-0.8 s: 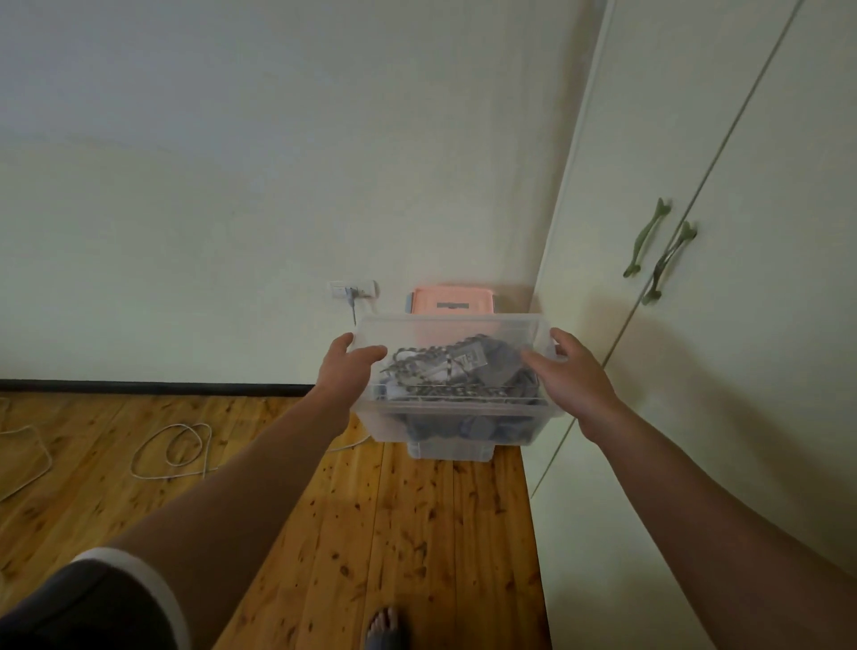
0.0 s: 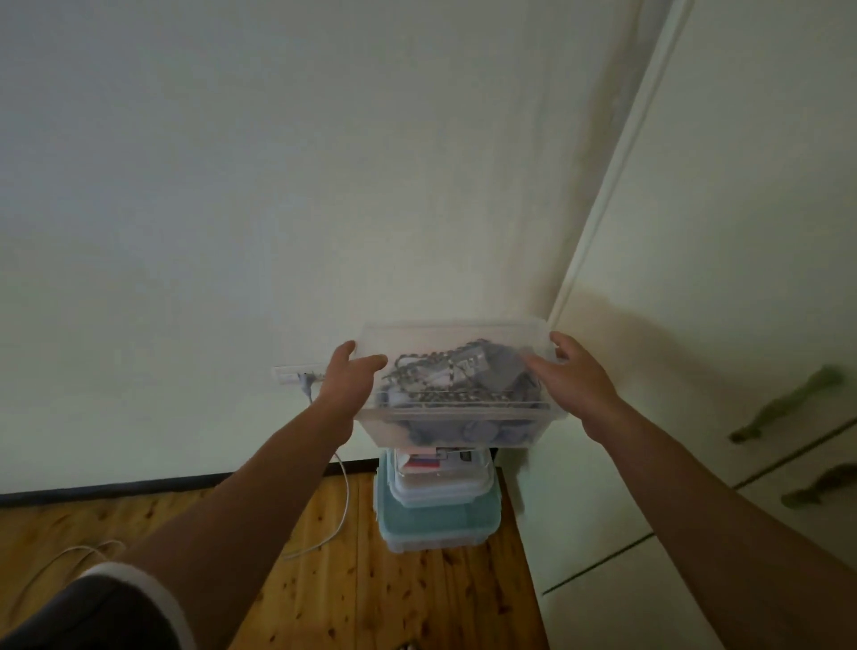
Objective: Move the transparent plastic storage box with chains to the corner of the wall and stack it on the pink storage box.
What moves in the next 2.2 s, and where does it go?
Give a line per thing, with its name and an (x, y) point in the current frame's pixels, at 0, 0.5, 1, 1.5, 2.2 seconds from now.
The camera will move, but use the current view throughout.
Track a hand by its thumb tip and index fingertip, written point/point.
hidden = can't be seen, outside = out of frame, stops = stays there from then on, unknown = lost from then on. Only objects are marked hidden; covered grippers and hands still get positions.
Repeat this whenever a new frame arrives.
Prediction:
transparent plastic storage box with chains: (455, 382) (441, 343) (442, 344) (441, 351) (441, 352)
left hand: (380, 356)/(353, 340) (377, 322)/(355, 315) (386, 331)/(365, 327) (387, 339)/(366, 337) (393, 341)/(369, 334)
right hand: (520, 346)/(546, 329) (496, 317)/(514, 303) (493, 326)/(507, 314) (491, 333)/(497, 324) (495, 341)/(498, 327)

